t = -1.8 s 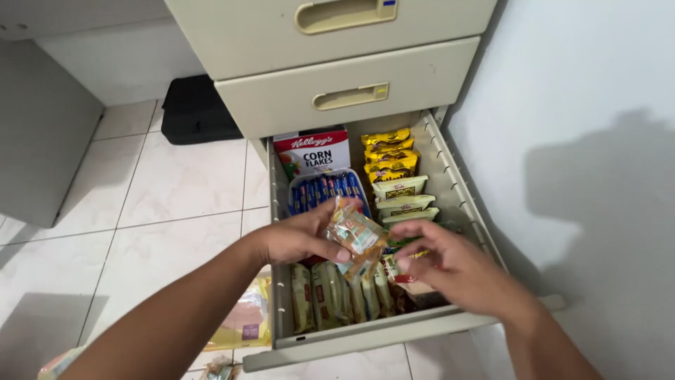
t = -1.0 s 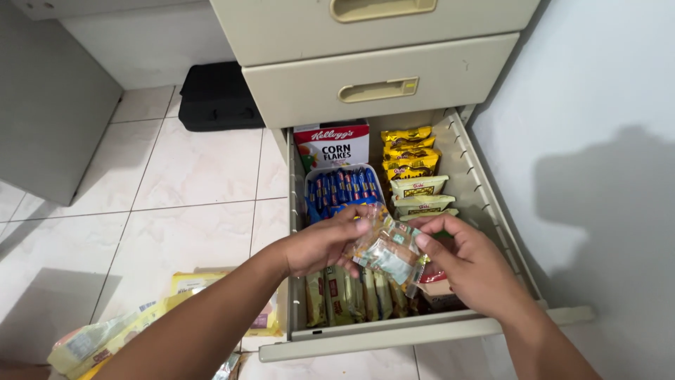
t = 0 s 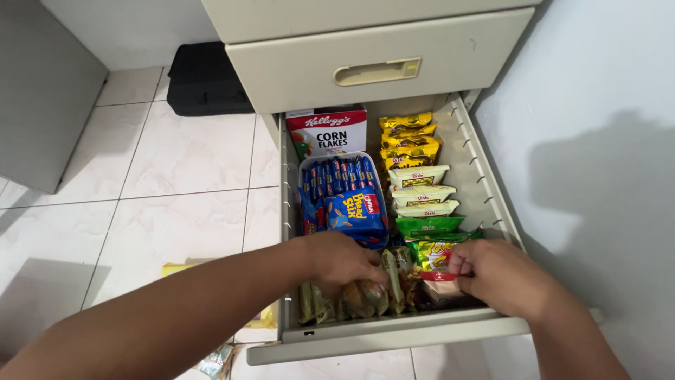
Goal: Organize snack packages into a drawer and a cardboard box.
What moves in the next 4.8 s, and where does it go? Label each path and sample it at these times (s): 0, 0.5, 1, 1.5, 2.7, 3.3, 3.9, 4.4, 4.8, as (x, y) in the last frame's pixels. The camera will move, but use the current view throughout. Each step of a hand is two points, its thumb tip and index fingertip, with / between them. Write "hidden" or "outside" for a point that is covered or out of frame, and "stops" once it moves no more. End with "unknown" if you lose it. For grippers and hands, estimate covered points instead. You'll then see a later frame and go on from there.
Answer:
clear-wrapped snack cakes: (364, 296) (355, 297) (355, 294) (349, 295) (340, 289) stops
clear-wrapped snack cakes: hidden hidden hidden hidden outside outside (202, 379) (381, 245) (382, 282)
red and cream snack pack: (443, 285) (437, 286) (452, 274) stops
left hand: (331, 300)/(383, 288) (328, 303)/(375, 295) (336, 293)/(371, 258) (334, 302)/(342, 276) (211, 360)/(189, 337) outside outside/(209, 377) (360, 266)/(397, 227) (360, 286)/(407, 270)
right hand: (457, 282)/(456, 274) (449, 283)/(455, 274) (377, 299)/(379, 296) (377, 308)/(379, 309) (362, 283)/(360, 283) (358, 290)/(355, 284) (349, 293)/(352, 286) (347, 311)/(354, 296) (399, 288)/(403, 292)

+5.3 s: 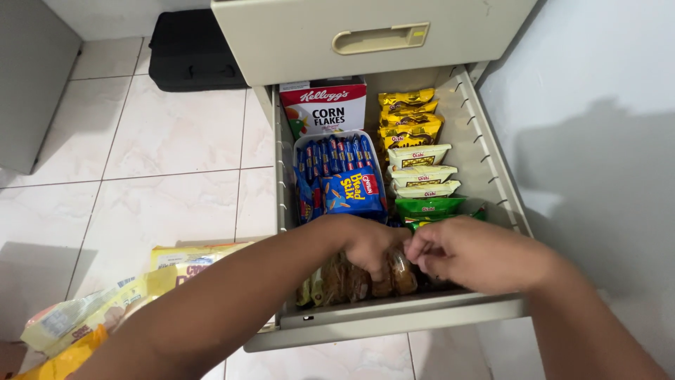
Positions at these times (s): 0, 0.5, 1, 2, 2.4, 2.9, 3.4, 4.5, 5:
clear-wrapped snack cakes: (392, 274) (385, 275) (378, 268) stops
clear-wrapped snack cake: outside outside outside (359, 248) (399, 234) (408, 264) (415, 268) (407, 259) (407, 259)
red and cream snack pack: (471, 262) (471, 262) (471, 262) (471, 262) (471, 262) (455, 265) (448, 263) (439, 258) (454, 236)
left hand: (377, 284)/(412, 249) (391, 271)/(405, 240) (136, 357)/(139, 351) (338, 259)/(367, 235) (382, 240)/(405, 220) (394, 277)/(419, 263) (415, 275)/(405, 246) (129, 250)/(152, 238) outside
right hand: (418, 267)/(412, 261) (401, 284)/(402, 280) (430, 270)/(422, 263) (417, 279)/(409, 277) (419, 280)/(416, 286) (444, 251)/(447, 238) (452, 263)/(460, 252) (428, 236)/(433, 223) (431, 210)/(426, 198)

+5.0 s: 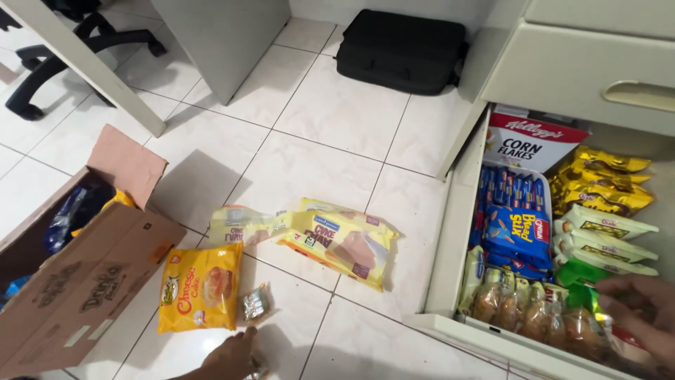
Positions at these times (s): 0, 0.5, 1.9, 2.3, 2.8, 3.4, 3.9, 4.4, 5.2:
clear-wrapped snack cake: (256, 367) hidden (566, 249) (519, 281) (512, 284) (504, 280) (505, 282) (505, 274) (505, 274)
clear-wrapped snack cake: (255, 304) (264, 294) outside (644, 283) (576, 270) (560, 265) (535, 282) stops
orange-yellow cheese cake bag: (200, 287) (200, 287) (200, 287) (200, 287) (200, 287) (200, 287) (200, 287) (200, 287) (206, 275)
red and cream snack pack: (636, 348) hidden outside outside outside outside outside outside hidden
left hand: (256, 368)/(253, 331) (265, 305)/(261, 290) (539, 261)/(596, 214) (514, 274)/(530, 288) (504, 279)/(527, 297) (494, 277)/(508, 282) (507, 276)/(512, 248) (511, 267)/(536, 241) (193, 280)/(174, 268)
right hand: (604, 303)/(601, 287) (628, 303)/(626, 289) outside (633, 300)/(630, 266) (583, 301)/(576, 268) (542, 288)/(540, 240) (546, 307)/(527, 268) (527, 293)/(533, 289) unknown

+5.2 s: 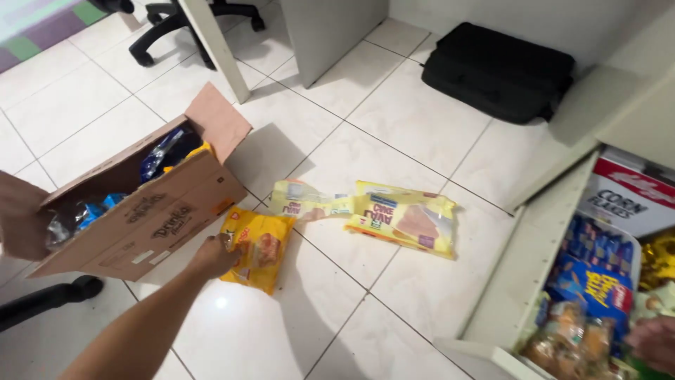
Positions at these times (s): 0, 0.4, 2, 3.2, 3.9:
orange-yellow cheese cake bag: (254, 249) (264, 252) (356, 288) hidden hidden
pale yellow lava cake wrapper: (401, 218) (401, 218) (369, 231) (130, 131) (154, 159)
open cardboard box: (142, 206) (142, 206) (142, 206) (142, 206) (148, 132)
left hand: (242, 251)/(228, 236) (250, 254)/(241, 245) (342, 249)/(339, 234) (118, 156)/(118, 137) (147, 168)/(149, 156)

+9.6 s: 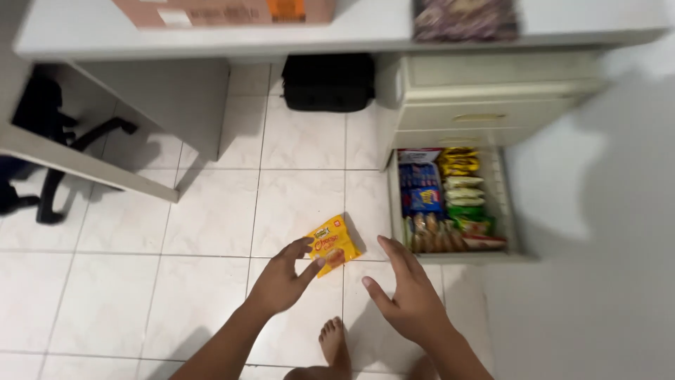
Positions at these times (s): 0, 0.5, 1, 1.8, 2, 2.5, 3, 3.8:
orange-yellow cheese cake bag: (331, 245) (336, 232) (340, 249) (346, 247) (351, 252) (346, 254) (345, 255) (324, 239)
left hand: (319, 259)/(305, 239) (318, 231)/(303, 222) (321, 238)/(320, 239) (326, 238)/(331, 229) (349, 244)/(351, 235) (352, 244)/(351, 240) (351, 242)/(352, 242) (309, 221)/(311, 223)
right hand: (365, 278)/(382, 236) (350, 244)/(359, 230) (354, 237)/(358, 240) (362, 243)/(364, 239) (359, 245)/(361, 241) (359, 242)/(360, 241) (356, 244)/(357, 240) (369, 259)/(369, 258)

